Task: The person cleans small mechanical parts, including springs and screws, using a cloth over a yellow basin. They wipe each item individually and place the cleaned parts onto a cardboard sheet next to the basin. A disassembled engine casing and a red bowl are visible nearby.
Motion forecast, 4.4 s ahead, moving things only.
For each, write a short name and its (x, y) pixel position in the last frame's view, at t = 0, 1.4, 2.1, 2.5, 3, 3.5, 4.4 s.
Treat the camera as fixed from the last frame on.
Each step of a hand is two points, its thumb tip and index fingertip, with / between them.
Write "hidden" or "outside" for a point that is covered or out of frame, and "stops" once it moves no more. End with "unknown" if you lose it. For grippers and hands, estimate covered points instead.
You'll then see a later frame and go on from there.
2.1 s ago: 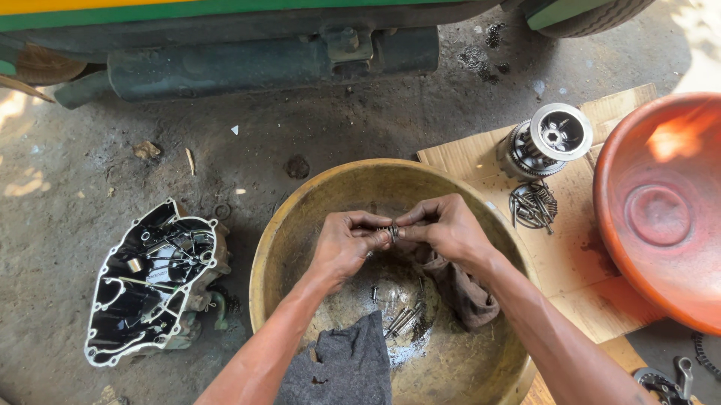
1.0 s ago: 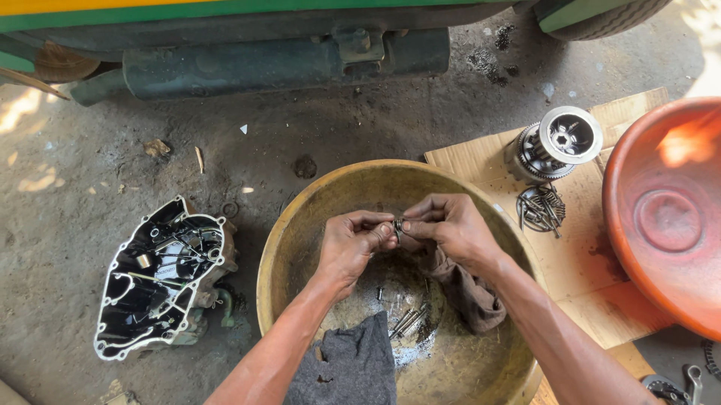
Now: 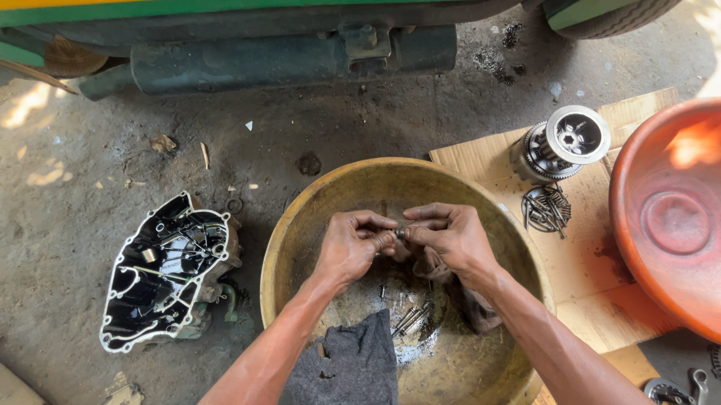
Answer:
right hand: (410, 232)/(406, 219) (413, 231)/(405, 225) (408, 232)/(402, 231) (410, 232)/(405, 226) (405, 232)/(400, 222) (412, 231)/(402, 234) (415, 245)/(409, 233)

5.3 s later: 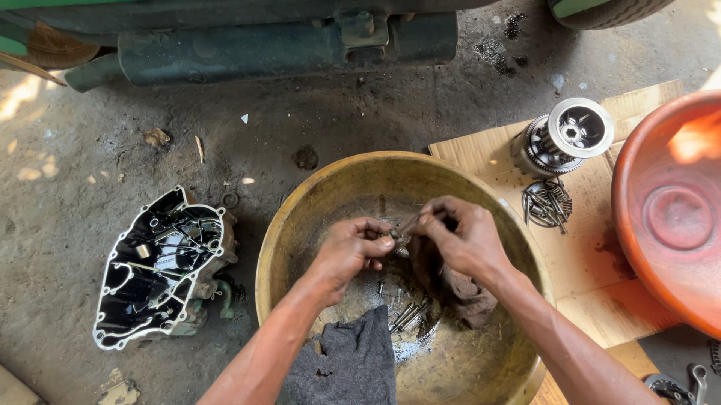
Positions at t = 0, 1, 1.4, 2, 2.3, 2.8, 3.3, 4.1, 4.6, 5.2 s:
brown cloth rag: (460, 288) (451, 296) (479, 272) (452, 299) (453, 297) (439, 290) (447, 295) (454, 297) stops
small coil spring: (397, 236) (382, 221) (382, 221) (385, 224) (382, 231) (384, 231) (387, 233) (390, 235) (395, 237) (389, 240)
left hand: (389, 243)/(393, 236) (372, 220)/(377, 216) (380, 236)/(378, 219) (383, 235)/(383, 224) (378, 242)/(379, 227) (383, 245)/(385, 227) (383, 240)/(382, 231) (377, 242)/(387, 227) (386, 229)/(389, 231) (390, 252)/(390, 230)
right hand: (428, 219)/(426, 217) (409, 234)/(404, 220) (404, 230)/(402, 216) (401, 232)/(401, 221) (405, 241)/(400, 225) (406, 234)/(400, 229) (399, 233)/(397, 239) (408, 241)/(413, 242) (409, 242)/(414, 231) (402, 246)/(407, 253)

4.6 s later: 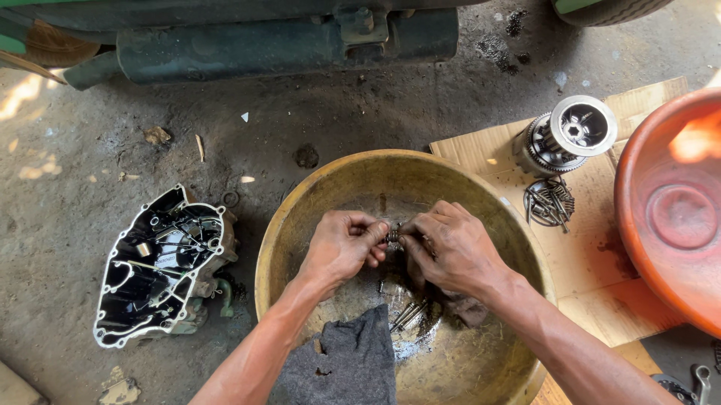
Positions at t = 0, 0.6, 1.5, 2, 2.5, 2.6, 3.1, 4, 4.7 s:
brown cloth rag: (456, 301) (459, 299) (454, 299) (454, 298) (434, 289) (434, 289) (439, 288) (356, 247) (343, 220)
small coil spring: (393, 236) (388, 240) (393, 236) (390, 237) (384, 239) (378, 230) (396, 231) (566, 208) hidden
left hand: (384, 228)/(388, 231) (389, 252)/(388, 230) (386, 244)/(391, 231) (382, 227)/(390, 234) (382, 245)/(386, 220) (378, 241)/(378, 214) (402, 248)/(392, 212) (366, 218)/(385, 221) (318, 192)/(349, 192)
right hand: (408, 242)/(413, 231) (401, 245)/(406, 253) (407, 238)/(415, 243) (408, 237)/(416, 236) (412, 238)/(410, 250) (420, 240)/(414, 250) (407, 233)/(399, 236) (569, 207)/(578, 211) (442, 263)/(430, 256)

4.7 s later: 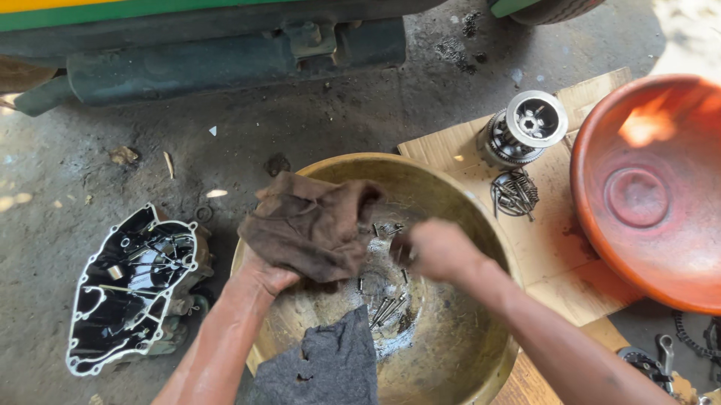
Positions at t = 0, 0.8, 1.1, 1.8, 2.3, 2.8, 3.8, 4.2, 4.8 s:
brown cloth rag: (310, 225) (315, 249) (315, 242) (336, 242) (333, 247) (334, 247) (325, 245) (326, 247) (332, 240)
bunch of steel bolts: hidden (401, 313) (417, 248) (367, 232) hidden hidden hidden hidden (341, 217)
left hand: (283, 199)/(314, 198) (325, 220)/(346, 218) (328, 226)/(349, 227) (326, 231)/(345, 234) (337, 240)/(345, 252) (365, 249)/(359, 258) (358, 234)/(357, 246) (367, 247)/(362, 248) (335, 212)/(359, 218)
right hand: (411, 259)/(399, 254) (409, 307)/(401, 304) (413, 267)/(408, 260) (391, 218)/(376, 210) (373, 234)/(371, 222) (387, 247)/(374, 236) (379, 241)/(369, 237) (383, 242)/(375, 239) (393, 223)/(388, 202)

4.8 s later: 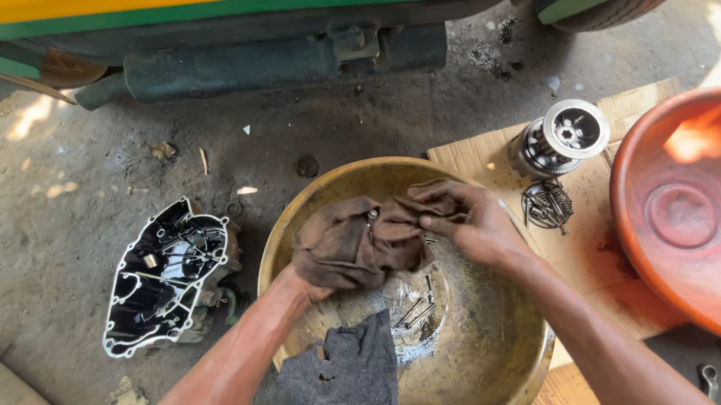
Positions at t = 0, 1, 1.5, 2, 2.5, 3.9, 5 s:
brown cloth rag: (360, 240) (355, 244) (358, 245) (326, 223) (309, 234) (363, 268) (345, 261)
bunch of steel bolts: (371, 218) (401, 220) (485, 209) (550, 200) hidden hidden hidden
bunch of long steel bolts: (415, 314) (415, 314) (415, 314) (415, 314) (415, 314) hidden (391, 234)
left hand: (365, 213)/(388, 219) (381, 215)/(395, 228) (387, 221)/(395, 231) (382, 234)/(396, 225) (352, 237)/(352, 211) (346, 209)/(376, 240) (369, 248)/(377, 223)
right hand: (422, 227)/(418, 205) (415, 214)/(425, 222) (401, 229)/(408, 227) (550, 184)/(548, 203) (522, 182)/(532, 180) (417, 235)/(412, 239) (397, 245)/(391, 237)

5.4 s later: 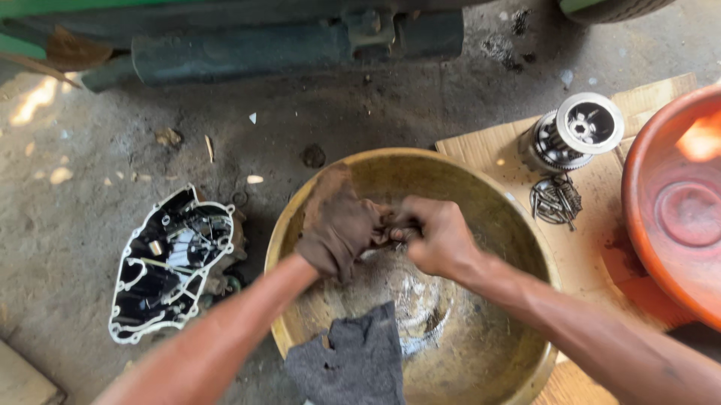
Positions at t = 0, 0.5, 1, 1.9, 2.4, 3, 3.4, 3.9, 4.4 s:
brown cloth rag: (340, 225) (339, 230) (335, 236) (335, 231) (334, 239) (335, 239) (283, 229) (337, 229) (322, 234)
bunch of long steel bolts: (394, 226) (391, 222) (403, 213) (390, 209) (388, 221) (387, 221) (559, 198) hidden hidden
left hand: (382, 224)/(380, 228) (381, 223)/(378, 237) (369, 231)/(358, 237) (373, 219)/(363, 207) (376, 239)/(377, 238) (360, 207)/(365, 218) (315, 224)/(324, 202) (354, 255)/(340, 227) (344, 239)/(331, 224)
right hand: (413, 227)/(403, 228) (414, 218)/(412, 224) (427, 221)/(420, 215) (418, 206)/(420, 204) (407, 213)/(405, 210) (426, 215)/(418, 211) (561, 198)/(555, 206) (544, 190)/(550, 186) (428, 238)/(440, 244)

